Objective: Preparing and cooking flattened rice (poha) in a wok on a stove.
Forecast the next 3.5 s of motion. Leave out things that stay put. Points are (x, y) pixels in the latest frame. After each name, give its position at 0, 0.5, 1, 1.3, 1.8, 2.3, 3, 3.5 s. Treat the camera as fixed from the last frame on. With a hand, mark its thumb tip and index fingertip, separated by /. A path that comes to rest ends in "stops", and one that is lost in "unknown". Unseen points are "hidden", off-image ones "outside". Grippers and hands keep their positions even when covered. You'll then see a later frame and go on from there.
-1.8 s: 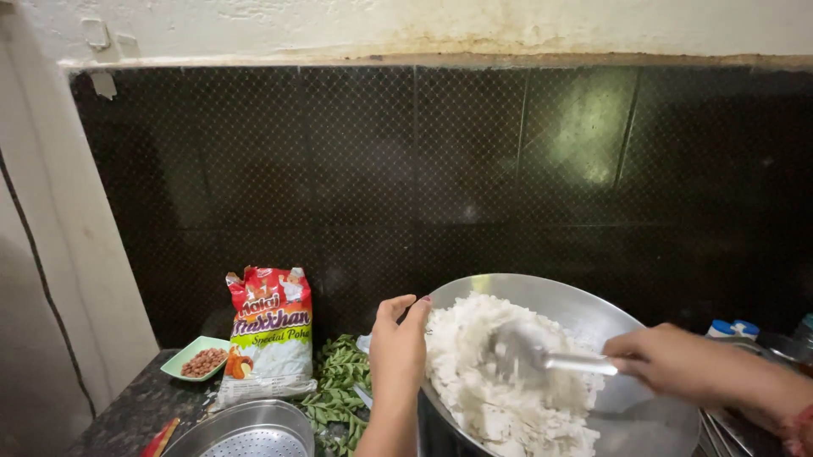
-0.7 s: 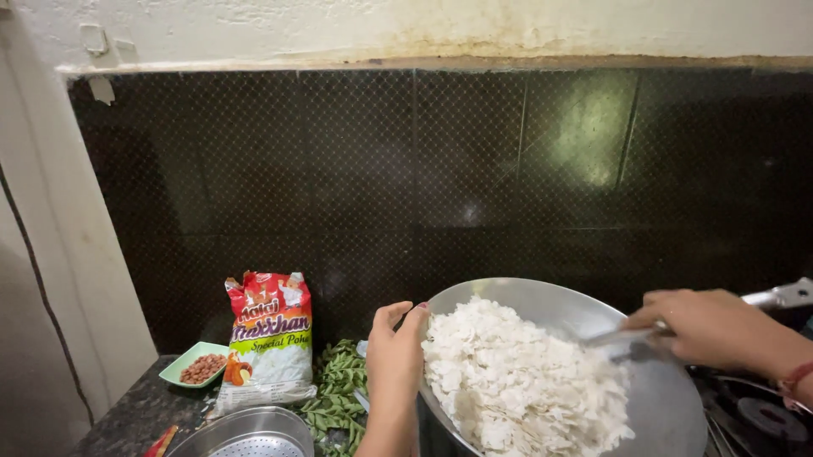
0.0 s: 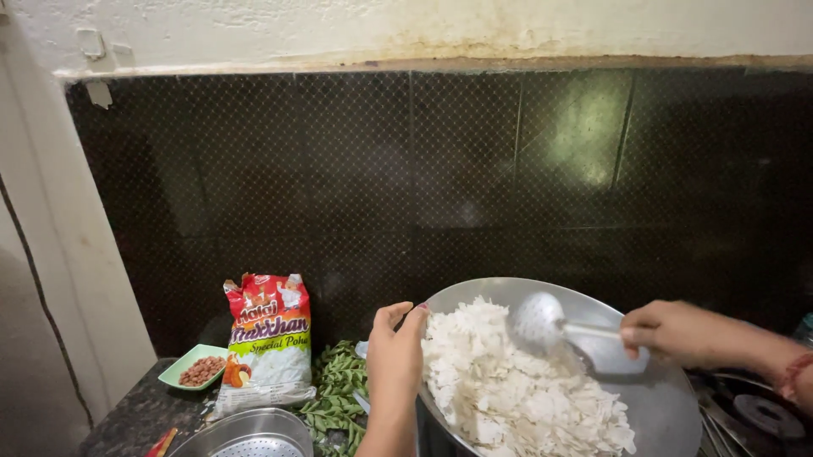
perforated steel skimmer spoon: (584, 331) (611, 323) (592, 391) (573, 344) (588, 333) (585, 314) (604, 370) (563, 353)
right hand: (621, 338)/(633, 358) (652, 329)/(642, 317) (614, 393)/(598, 387) (614, 349)/(623, 367) (632, 336)/(630, 333) (627, 315)/(601, 302) (633, 373)/(619, 362) (600, 359)/(598, 371)

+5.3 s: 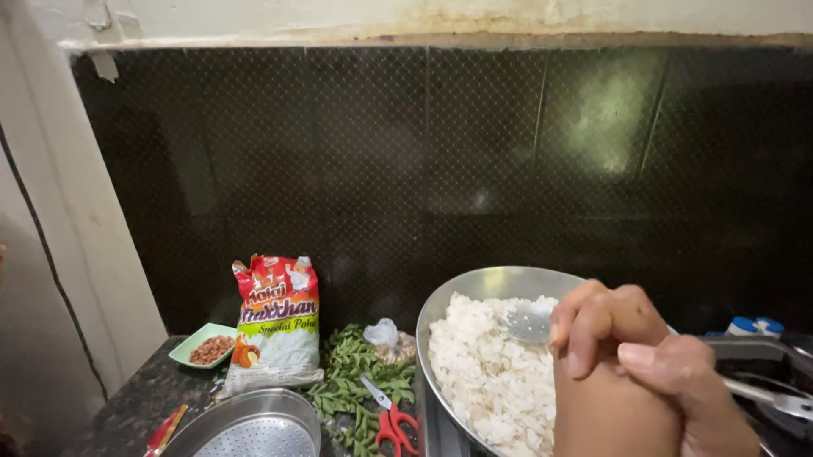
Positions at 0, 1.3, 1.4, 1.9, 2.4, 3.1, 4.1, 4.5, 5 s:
perforated steel skimmer spoon: (540, 328) (540, 328) (540, 328) (540, 328) (540, 328) (586, 370) (604, 319) (619, 330) (575, 348)
left hand: outside/(630, 436) (665, 359)/(596, 277) (597, 325)/(583, 288) (507, 292)/(505, 348) (474, 285)/(484, 346) (483, 270)/(456, 295) (423, 277)/(404, 292) (419, 279)/(402, 300) (418, 281)/(402, 305)
right hand: (633, 355)/(612, 378) (726, 337)/(600, 288) (699, 317)/(595, 294) (665, 305)/(665, 365) (693, 301)/(709, 376) (609, 403)/(582, 347) (651, 325)/(622, 306) (662, 326)/(635, 315) (614, 344)/(626, 360)

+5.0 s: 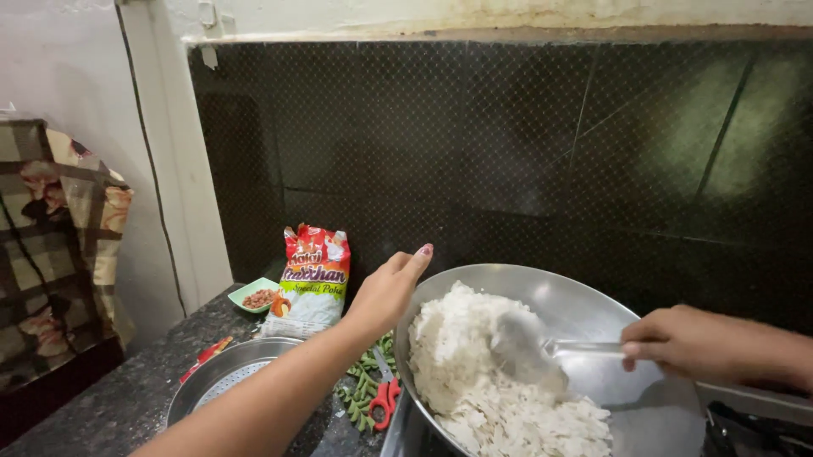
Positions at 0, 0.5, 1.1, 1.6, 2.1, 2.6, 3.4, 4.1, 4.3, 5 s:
perforated steel skimmer spoon: (584, 348) (670, 336) (571, 383) (597, 359) (575, 256) (600, 283) (569, 350) (660, 312) (662, 393) (609, 330)
right hand: (625, 352)/(641, 373) (719, 332)/(701, 320) (621, 387)/(621, 397) (657, 363)/(655, 369) (632, 256)/(596, 244) (663, 279)/(633, 275) (615, 345)/(635, 373) (718, 324)/(697, 307) (702, 390)/(689, 385) (660, 333)/(674, 356)

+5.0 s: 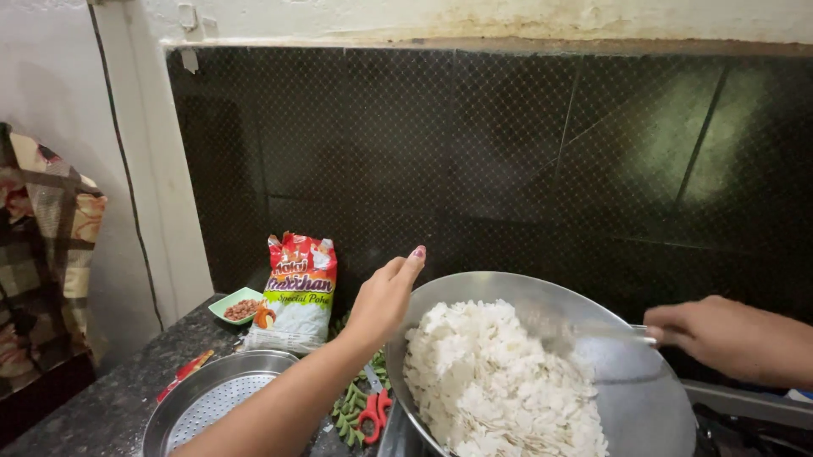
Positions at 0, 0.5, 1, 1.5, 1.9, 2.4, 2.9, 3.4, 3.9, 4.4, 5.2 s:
perforated steel skimmer spoon: (603, 334) (654, 394) (573, 343) (608, 317) (566, 278) (521, 296) (558, 271) (593, 322) (603, 323) (623, 369) (647, 350)
left hand: (416, 253)/(413, 277) (415, 255)/(412, 282) (416, 253)/(414, 277) (415, 252)/(416, 273) (408, 251)/(413, 269) (397, 254)/(406, 274) (400, 261)/(409, 280) (411, 267)/(421, 287) (419, 261)/(429, 281) (419, 263)/(432, 284) (425, 264)/(433, 281)
right hand: (651, 335)/(664, 358) (708, 392)/(692, 390) (625, 352)/(624, 362) (662, 318)/(653, 312) (603, 271)/(584, 267) (553, 270)/(531, 281) (596, 256)/(572, 261) (625, 300)/(597, 309) (683, 316)/(629, 316) (657, 363)/(638, 359) (696, 360)/(712, 386)

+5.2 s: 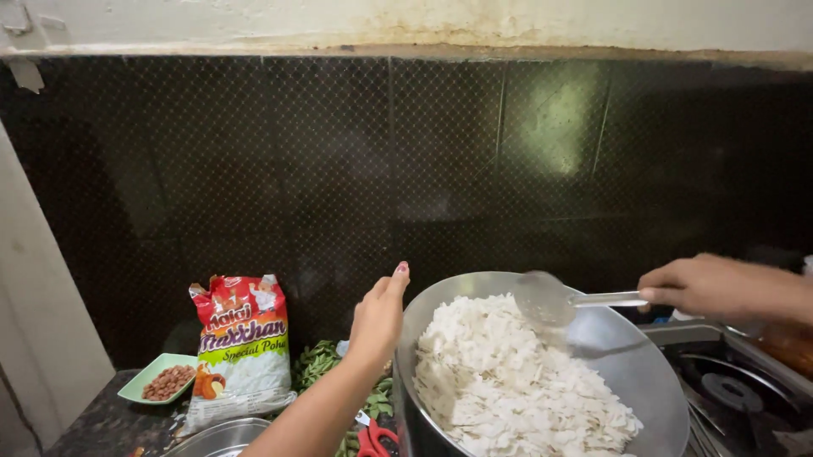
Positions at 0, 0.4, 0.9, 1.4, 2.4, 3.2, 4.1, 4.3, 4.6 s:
perforated steel skimmer spoon: (600, 300) (629, 309) (552, 365) (547, 315) (584, 361) (594, 273) (537, 355) (569, 328) (587, 304)
right hand: (640, 299)/(651, 316) (675, 305)/(644, 292) (595, 360)/(596, 368) (590, 318)/(582, 314) (616, 359)/(604, 351) (651, 283)/(612, 263) (573, 350)/(581, 354) (602, 331)/(617, 351) (623, 307)/(621, 314)

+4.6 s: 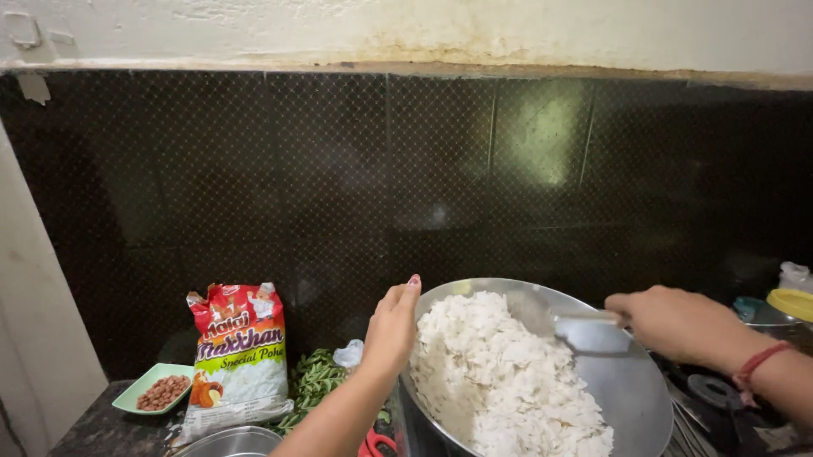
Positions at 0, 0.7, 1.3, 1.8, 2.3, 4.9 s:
perforated steel skimmer spoon: (587, 316) (556, 351) (528, 356) stops
left hand: (412, 280)/(410, 289) (484, 284)/(460, 267) (630, 330)/(545, 287) (623, 331)/(549, 296) (600, 324)/(534, 308) (640, 320)/(616, 336)
right hand: (623, 320)/(621, 328) (596, 355)/(576, 346) (549, 336)/(543, 289) (541, 358)/(531, 297) (541, 384)/(532, 302) (663, 324)/(619, 223)

